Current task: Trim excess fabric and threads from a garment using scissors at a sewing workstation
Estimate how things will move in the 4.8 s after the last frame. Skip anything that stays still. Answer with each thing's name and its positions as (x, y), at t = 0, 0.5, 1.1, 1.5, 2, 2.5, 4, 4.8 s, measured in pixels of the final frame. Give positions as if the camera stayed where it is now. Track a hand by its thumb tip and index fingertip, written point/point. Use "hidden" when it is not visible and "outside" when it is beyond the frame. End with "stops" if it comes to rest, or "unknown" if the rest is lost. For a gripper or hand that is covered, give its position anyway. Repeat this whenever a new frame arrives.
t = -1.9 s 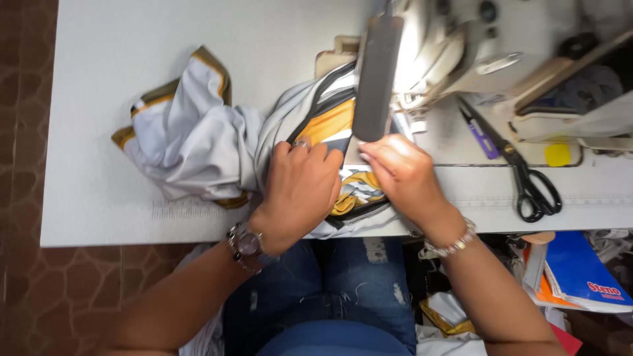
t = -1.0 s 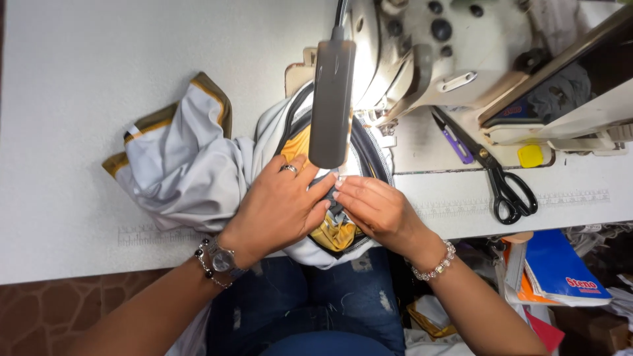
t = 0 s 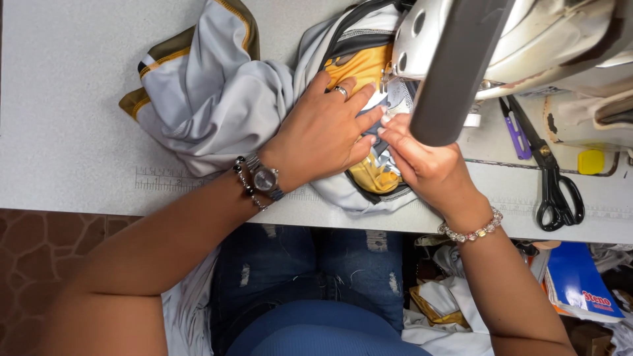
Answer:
white and yellow garment with black trim: (282, 94) (293, 96) (301, 91) (305, 94) (296, 87) (294, 84) (323, 96) (328, 99)
left hand: (375, 138)/(383, 108) (376, 154)/(358, 153) (380, 159)/(370, 134) (384, 158)/(371, 133) (385, 139)/(379, 108) (391, 113)/(371, 106) (391, 176)/(368, 175) (386, 212)/(400, 165)
right hand: (385, 140)/(379, 133) (378, 151)/(372, 138) (406, 157)/(400, 151) (406, 149)/(400, 144) (411, 129)/(409, 125) (416, 125)/(414, 128) (405, 158)/(400, 139) (395, 195)/(383, 190)

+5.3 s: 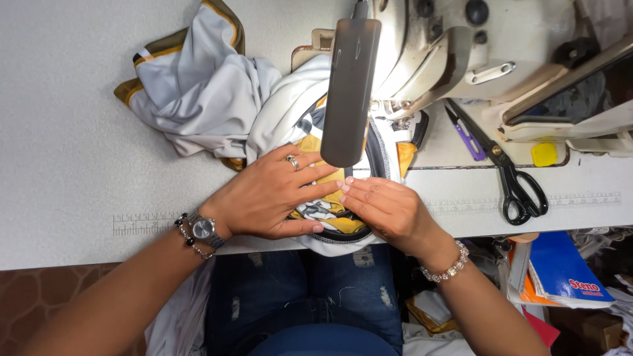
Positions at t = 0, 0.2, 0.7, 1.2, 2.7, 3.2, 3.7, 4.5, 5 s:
white and yellow garment with black trim: (277, 119) (273, 111) (268, 87) (277, 103) (284, 113) (272, 97) (276, 79) (288, 81) (289, 88)
left hand: (325, 231)/(339, 187) (323, 216)/(335, 178) (317, 181)/(331, 151) (301, 201)/(294, 188) (319, 240)/(340, 198) (315, 206)/(331, 178) (308, 173)/(326, 150) (321, 185)/(316, 174) (320, 214)/(335, 190)
right hand: (355, 207)/(338, 200) (353, 197)/(340, 190) (348, 168)/(345, 166) (341, 222)/(338, 218) (355, 218)/(344, 215) (348, 196)/(341, 192) (347, 165)/(340, 163) (349, 198)/(345, 198) (354, 206)/(348, 204)

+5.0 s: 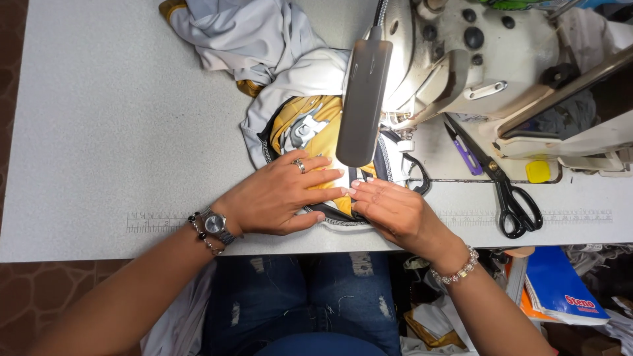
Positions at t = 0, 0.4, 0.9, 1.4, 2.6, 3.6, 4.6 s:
white and yellow garment with black trim: (302, 99) (301, 99) (295, 95) (290, 96) (295, 96) (290, 87) (319, 110)
left hand: (326, 216)/(340, 195) (324, 203)/(339, 185) (316, 177)/(334, 160) (334, 175)/(328, 171) (322, 201)/(340, 183) (316, 162)/(332, 149) (333, 197)/(333, 180)
right hand: (358, 210)/(353, 208) (356, 196)/(350, 195) (355, 173)/(346, 171) (356, 191)/(348, 187) (349, 210)/(345, 193) (348, 176)/(345, 161) (361, 171)/(346, 162)

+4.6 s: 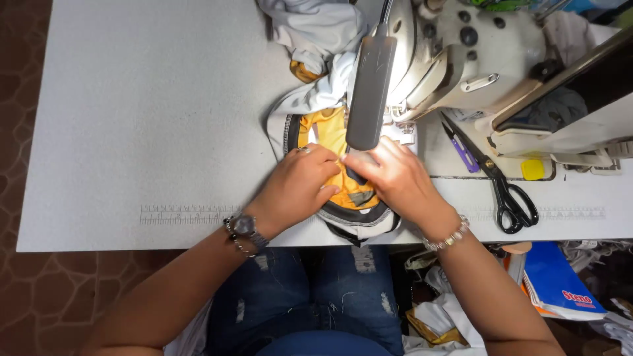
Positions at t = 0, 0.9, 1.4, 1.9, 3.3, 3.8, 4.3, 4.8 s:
white and yellow garment with black trim: (324, 109) (329, 93) (323, 101) (321, 109) (319, 108) (325, 97) (324, 97) (325, 112)
left hand: (337, 192)/(337, 176) (332, 120)/(344, 109) (341, 184)/(348, 172) (338, 203)/(342, 171) (341, 181)/(350, 167) (346, 182)/(342, 169) (351, 196)/(344, 172) (342, 192)/(346, 163)
right hand: (364, 166)/(350, 158) (352, 183)/(347, 180) (354, 184)/(354, 183) (356, 185)/(353, 183) (370, 173)/(360, 163) (379, 173)/(362, 170) (372, 188)/(361, 177) (356, 189)/(353, 166)

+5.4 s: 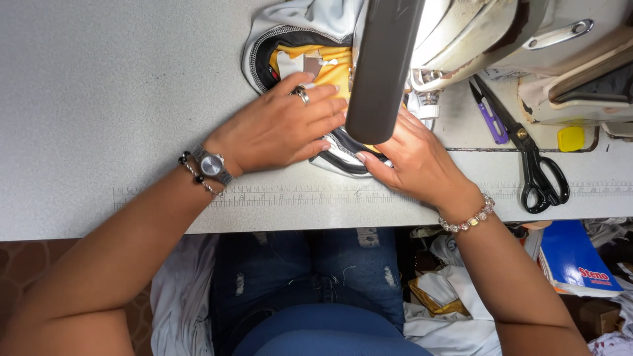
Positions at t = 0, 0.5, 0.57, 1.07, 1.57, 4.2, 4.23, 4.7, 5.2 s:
white and yellow garment with black trim: (321, 64) (324, 68) (324, 68) (320, 63) (317, 65) outside outside outside (268, 24)
left hand: (329, 146)/(341, 118) (336, 160)/(341, 125) (334, 155)/(342, 121) (331, 142)/(344, 109) (328, 135)/(341, 99) (322, 24)/(329, 0) (325, 27)/(332, 0) (323, 23)/outside (233, 146)/(220, 126)
right hand: (359, 152)/(370, 144) (361, 150)/(369, 144) (362, 146)/(367, 140) (546, 136)/(535, 119) (555, 153)/(597, 123) unknown

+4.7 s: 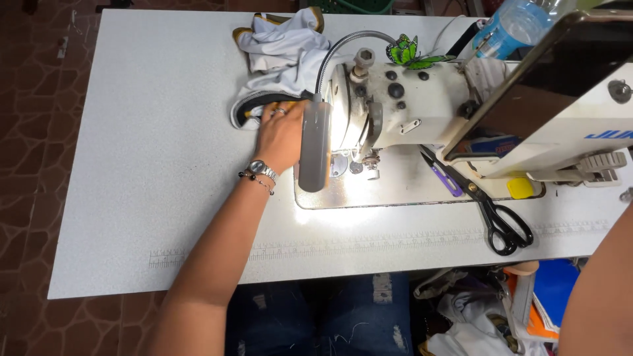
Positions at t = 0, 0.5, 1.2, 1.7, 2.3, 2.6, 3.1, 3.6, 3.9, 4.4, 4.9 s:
white and yellow garment with black trim: (282, 79) (266, 127) (251, 142) (239, 151) (244, 148) (230, 138) (233, 152) (231, 155) (221, 157) (227, 163) (233, 162)
purple thread snips: (443, 176) (443, 176) (377, 209) (256, 220) (281, 271) (297, 270) (277, 259) (249, 247) (304, 245) (306, 250) (301, 249)
left hand: (307, 122)/(312, 107) (242, 208)/(233, 195) (235, 227)/(248, 222) (232, 228)/(239, 213) (265, 263)/(254, 214) (155, 178)/(170, 163) (157, 218)/(183, 196) (149, 213)/(180, 193) (82, 196)/(77, 196) (282, 233)/(283, 230) (285, 228)/(281, 233)

